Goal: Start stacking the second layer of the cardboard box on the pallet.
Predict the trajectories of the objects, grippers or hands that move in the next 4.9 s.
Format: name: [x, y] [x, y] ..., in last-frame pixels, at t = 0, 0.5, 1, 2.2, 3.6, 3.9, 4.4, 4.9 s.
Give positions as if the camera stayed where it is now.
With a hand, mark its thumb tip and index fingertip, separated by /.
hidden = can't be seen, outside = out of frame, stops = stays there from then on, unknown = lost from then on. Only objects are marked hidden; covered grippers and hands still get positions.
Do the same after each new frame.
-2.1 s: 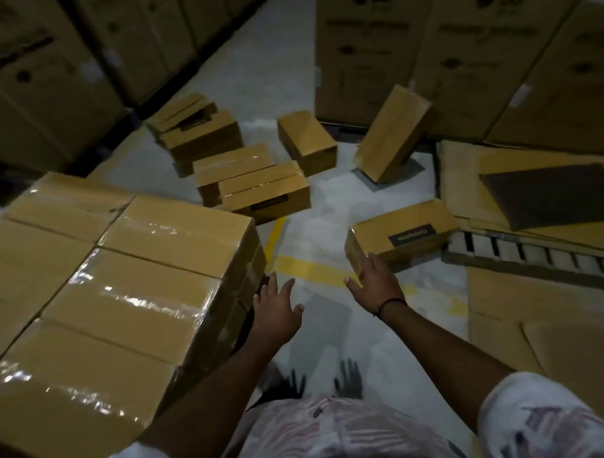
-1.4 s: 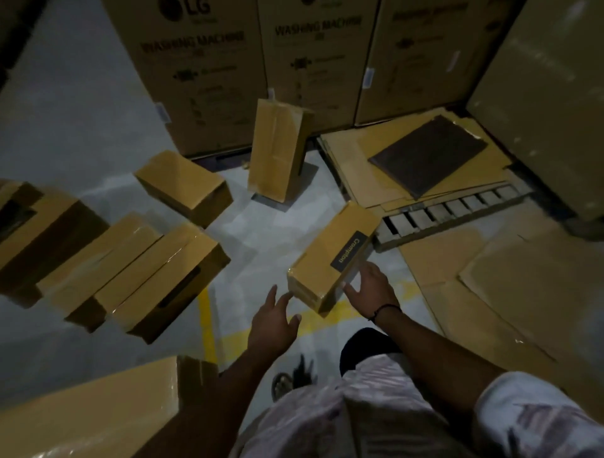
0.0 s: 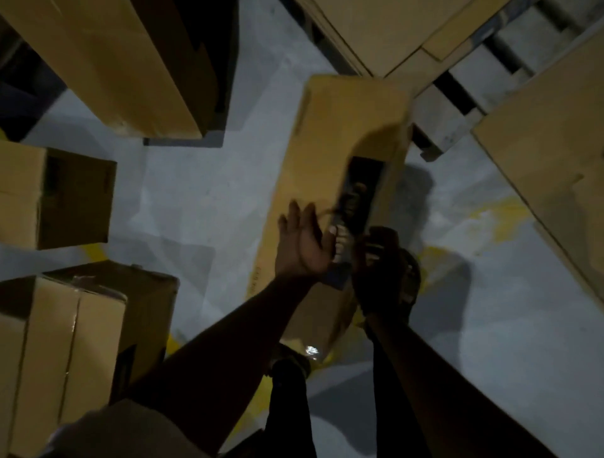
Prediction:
taped brown cardboard box: [330, 203] [290, 195] [270, 225] hidden hidden hidden hidden hidden
left hand: [329, 226]/[310, 206] [237, 182]/[234, 180] [219, 225]/[183, 225] unknown

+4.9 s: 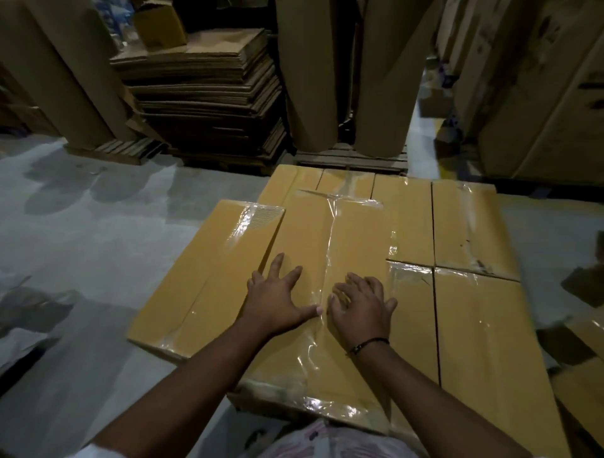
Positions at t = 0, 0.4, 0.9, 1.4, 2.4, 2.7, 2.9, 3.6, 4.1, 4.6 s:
taped brown cardboard box: [323, 297] [297, 287] [291, 286] [289, 285] [293, 294] [294, 294] [292, 294] [289, 296] [291, 291] [291, 291]
left hand: [320, 305]/[297, 265] [273, 314]/[275, 280] [252, 321]/[255, 296] [236, 328]/[235, 313] [236, 362]/[231, 340] [235, 356]/[237, 345] [230, 357]/[234, 353] [226, 357]/[225, 357] [229, 362]/[225, 329] [230, 361]/[228, 326]
right hand: [333, 296]/[336, 287] [309, 308]/[316, 290] [305, 328]/[319, 307] [300, 346]/[321, 325] [325, 374]/[328, 347] [330, 378]/[331, 349] [328, 380]/[336, 347] [322, 387]/[335, 350] [320, 380]/[330, 357] [322, 344]/[343, 329]

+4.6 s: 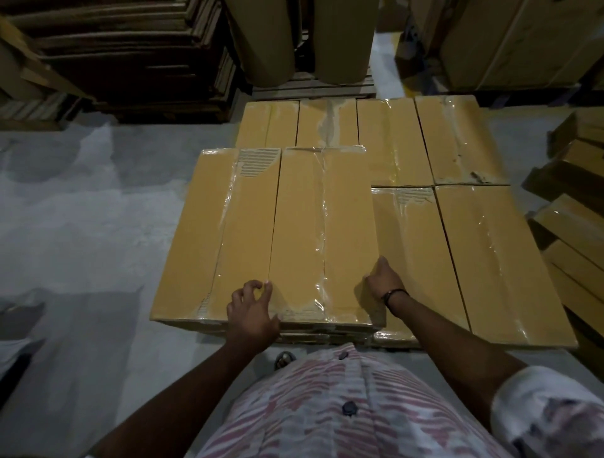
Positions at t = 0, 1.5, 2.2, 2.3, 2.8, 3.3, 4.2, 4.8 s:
left hand: [282, 313]/[267, 280] [284, 264]/[274, 225] [285, 258]/[272, 230] [284, 251]/[272, 230] [272, 240]/[254, 236] [271, 246]/[249, 232] [272, 242]/[251, 237] [283, 270]/[272, 233]
right hand: [366, 276]/[380, 258] [353, 257]/[378, 230] [357, 270]/[380, 245] [357, 270]/[381, 245] [359, 273]/[382, 245] [364, 277]/[382, 247] [375, 277]/[383, 246] [349, 282]/[377, 247]

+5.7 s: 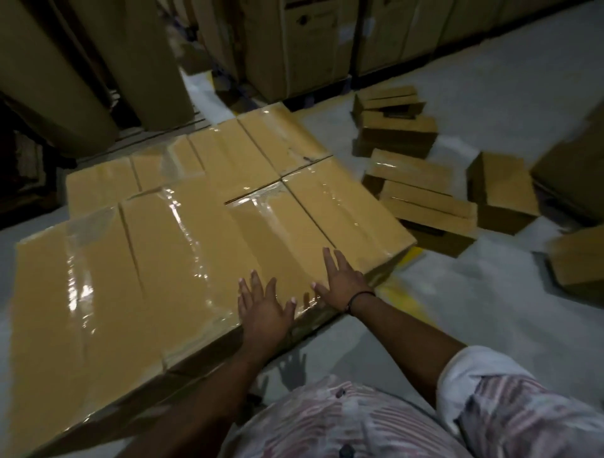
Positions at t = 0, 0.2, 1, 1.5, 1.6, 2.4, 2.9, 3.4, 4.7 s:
taped brown cardboard box: [428, 218] [428, 218] [428, 218] [428, 218] [428, 218] [428, 218] [423, 208] [414, 222] [494, 136]
left hand: [293, 297]/[274, 278] [354, 281]/[334, 261] [470, 235]/[453, 220] [468, 183]/[451, 178] [469, 178]/[450, 175] [471, 181]/[467, 198] [432, 215]/[423, 223] [414, 221]/[394, 219] [509, 112]/[468, 110]
right hand: [313, 282]/[328, 245] [372, 273]/[392, 242] [499, 234]/[519, 225] [505, 181]/[518, 176] [504, 174]/[515, 171] [476, 172]/[474, 171] [446, 206]/[448, 196] [422, 217]/[417, 203] [499, 119]/[485, 106]

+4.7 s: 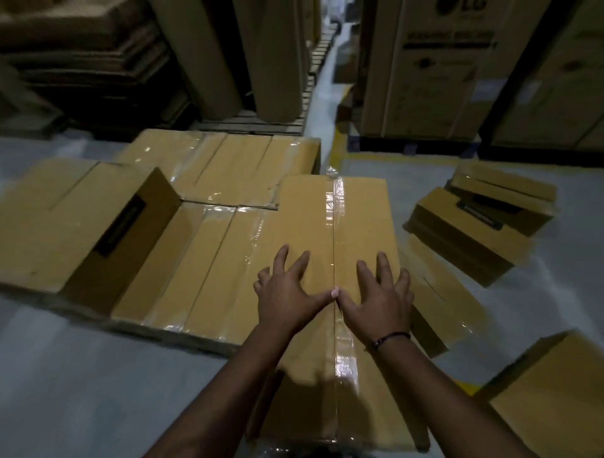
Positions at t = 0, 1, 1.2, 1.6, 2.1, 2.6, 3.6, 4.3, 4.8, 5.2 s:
taped brown cardboard box: [335, 307] [173, 312] [165, 296] [155, 259] [159, 241] [177, 246] [167, 237] stops
left hand: [336, 290]/[304, 252] [104, 323]/[88, 278] [85, 298]/[79, 256] [89, 249]/[89, 217] [104, 217]/[109, 196] [104, 242]/[116, 216] [54, 289]/[68, 267] [59, 289]/[71, 276] stops
right hand: [337, 290]/[358, 262] [118, 314]/[144, 287] [107, 293]/[130, 270] [105, 251]/[121, 236] [122, 215]/[137, 204] [144, 237]/[159, 227] [110, 305]/[139, 285] [119, 316]/[141, 295] [127, 312]/[151, 289] [131, 315]/[153, 291]

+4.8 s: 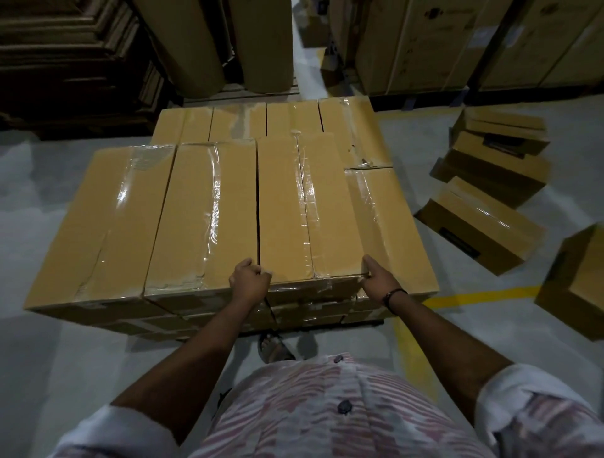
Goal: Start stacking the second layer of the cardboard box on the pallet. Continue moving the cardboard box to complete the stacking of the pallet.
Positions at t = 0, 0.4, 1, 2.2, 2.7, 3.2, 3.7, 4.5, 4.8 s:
taped brown cardboard box: [309, 210] [309, 213] [309, 220] [316, 228] [296, 206] stops
left hand: [266, 271]/[260, 269] [265, 275]/[258, 269] [274, 255]/[262, 230] [270, 240]/[254, 212] [302, 254]/[287, 228] [449, 306]/[438, 273] [528, 284]/[513, 261] [568, 213]/[543, 204] [593, 179]/[559, 180]
right hand: [362, 279]/[366, 253] [367, 281]/[366, 255] [349, 250]/[360, 236] [319, 226]/[344, 207] [359, 264]/[375, 245] [484, 326]/[512, 310] [574, 301]/[603, 294] outside outside

